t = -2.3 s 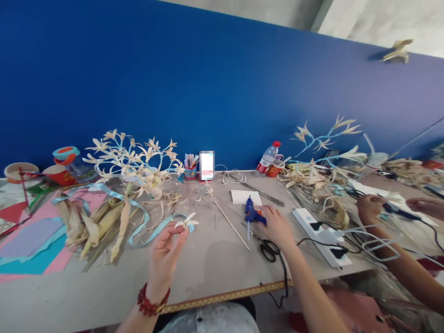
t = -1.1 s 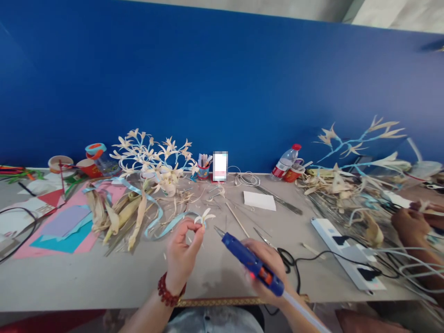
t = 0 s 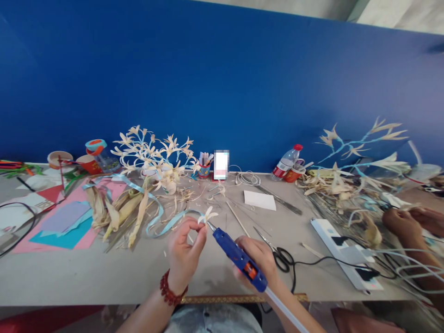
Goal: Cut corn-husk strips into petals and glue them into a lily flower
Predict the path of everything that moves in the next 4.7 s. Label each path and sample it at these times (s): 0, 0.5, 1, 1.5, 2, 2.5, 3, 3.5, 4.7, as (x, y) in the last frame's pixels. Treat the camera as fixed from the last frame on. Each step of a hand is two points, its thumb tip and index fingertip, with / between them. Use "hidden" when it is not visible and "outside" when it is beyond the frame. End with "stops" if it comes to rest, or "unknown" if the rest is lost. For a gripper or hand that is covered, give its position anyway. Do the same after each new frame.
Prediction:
blue hot glue gun: (239, 259) (237, 260) (239, 251) (265, 209) stops
small corn-husk lily flower: (206, 217) (206, 218) (203, 216) (186, 212) (189, 216) (191, 217) (206, 212) (211, 216) (214, 222)
narrow corn-husk petal: hidden hidden hidden hidden (219, 196) (211, 200) (223, 213) (232, 226) (220, 222)
left hand: (204, 227)/(204, 231) (204, 228)/(203, 232) (202, 228)/(200, 230) (188, 223)/(187, 225) (188, 227)/(187, 229) (191, 227)/(191, 230) (204, 223)/(204, 227) (210, 227)/(210, 232) (214, 230)/(214, 237)
right hand: (234, 264)/(237, 258) (234, 264)/(236, 259) (237, 256)/(238, 251) (267, 215)/(269, 211) (223, 199)/(222, 198) (213, 204)/(214, 203) (226, 217)/(224, 217) (230, 224)/(232, 225) (225, 223)/(221, 224)

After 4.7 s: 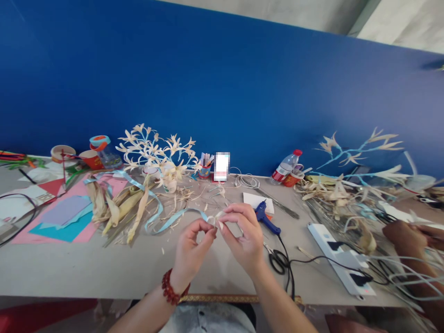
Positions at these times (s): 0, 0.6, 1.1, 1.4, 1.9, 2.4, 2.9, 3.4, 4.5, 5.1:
small corn-husk lily flower: (214, 220) (215, 220) (220, 233) (221, 236) (222, 238) (223, 238) (223, 239) (223, 239) (213, 227) (202, 224)
left hand: (213, 228)/(213, 235) (214, 229)/(212, 235) (213, 237)/(216, 240) (213, 239)/(215, 243) (214, 242)/(217, 245) (214, 242)/(219, 244) (214, 243)/(219, 245) (214, 243)/(219, 247) (211, 234)/(213, 237) (199, 230)/(202, 231)
right hand: (225, 222)/(221, 222) (225, 225)/(222, 219) (220, 239)/(222, 233) (219, 240)/(221, 236) (220, 243)/(223, 239) (221, 242)/(223, 241) (220, 243)/(221, 239) (221, 242)/(221, 240) (231, 232)/(226, 229) (245, 227)/(245, 239)

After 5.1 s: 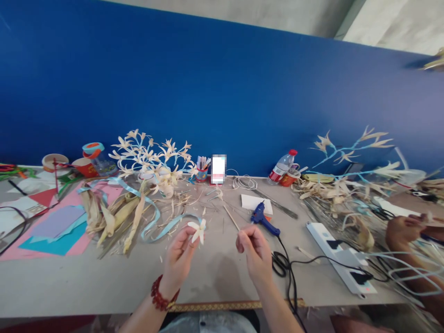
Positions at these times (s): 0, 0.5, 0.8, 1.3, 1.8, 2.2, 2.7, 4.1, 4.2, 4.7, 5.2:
blue hot glue gun: (261, 215) (261, 215) (261, 215) (260, 215) (264, 212) (274, 216) (239, 261) (234, 261) stops
small corn-husk lily flower: (199, 230) (185, 219) (186, 218) (183, 218) (190, 222) (201, 219) stops
left hand: (196, 237)/(200, 237) (183, 227)/(187, 229) (184, 227)/(188, 226) (182, 228)/(185, 226) (189, 230)/(193, 230) (200, 229)/(202, 234) stops
right hand: (243, 231)/(244, 243) (230, 247)/(229, 254) (228, 233)/(231, 239) (257, 220)/(256, 214) (267, 220)/(269, 213) (268, 224)/(259, 222) (235, 262)/(234, 255) (235, 262)/(236, 259) (234, 262)/(235, 258) (235, 261)/(235, 257) (234, 265)/(234, 259)

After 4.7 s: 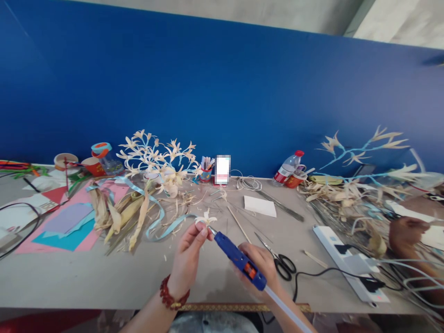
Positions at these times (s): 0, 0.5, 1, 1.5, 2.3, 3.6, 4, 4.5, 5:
blue hot glue gun: (239, 259) (240, 262) (249, 235) (266, 218) stops
small corn-husk lily flower: (206, 219) (207, 218) (201, 219) (162, 210) (181, 216) (207, 221) stops
narrow corn-husk petal: hidden hidden hidden hidden (209, 212) (224, 229) (217, 225) stops
left hand: (206, 229)/(207, 234) (207, 229)/(207, 231) (200, 230)/(202, 235) (164, 220)/(165, 221) (181, 228)/(181, 229) (207, 232)/(209, 235) (209, 232)/(211, 238) stops
right hand: (239, 263)/(239, 259) (238, 267)/(238, 261) (248, 241)/(249, 236) (271, 226)/(275, 221) (211, 209)/(211, 210) (224, 229)/(223, 229) (222, 226)/(219, 227) stops

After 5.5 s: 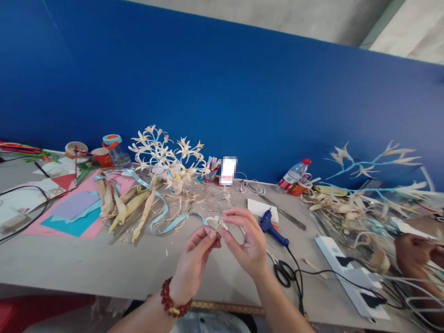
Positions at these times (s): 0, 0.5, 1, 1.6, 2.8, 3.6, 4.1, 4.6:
small corn-husk lily flower: (216, 222) (217, 223) (218, 224) (214, 233) (212, 238) (215, 248) (213, 255) (132, 253)
left hand: (214, 232)/(216, 238) (215, 233)/(217, 239) (216, 234)/(217, 240) (212, 236)/(215, 237) (210, 239)/(214, 244) (208, 247)/(213, 251) (209, 252)/(212, 261) (147, 253)/(144, 257)
right hand: (226, 229)/(224, 221) (227, 230)/(224, 222) (226, 231)/(223, 222) (225, 240)/(227, 226) (240, 239)/(229, 235) (223, 243)/(215, 243) (224, 221)/(218, 221) (223, 212)/(219, 214)

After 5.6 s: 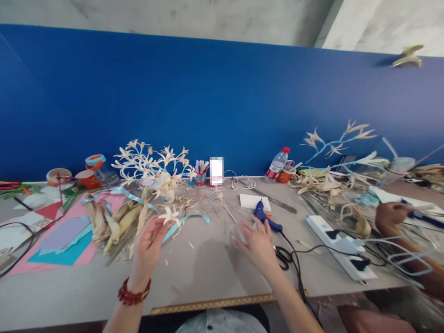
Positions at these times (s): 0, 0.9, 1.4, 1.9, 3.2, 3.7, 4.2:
blue hot glue gun: (262, 214) (262, 214) (262, 214) (262, 214) (262, 223) (233, 245) (232, 245)
small corn-husk lily flower: (169, 217) (188, 212) (183, 219) (190, 221) (199, 215) (202, 216) (203, 216)
left hand: (169, 225)/(169, 222) (187, 220)/(188, 221) (181, 231)/(181, 230) (193, 233)/(191, 234) (201, 228)/(201, 231) (204, 228)/(203, 233) (204, 229)/(203, 234)
right hand: (236, 235)/(234, 227) (221, 244)/(218, 251) (228, 245)/(223, 242) (247, 230)/(243, 230) (257, 229)/(249, 226) (234, 253)/(228, 249) (232, 252)/(231, 249)

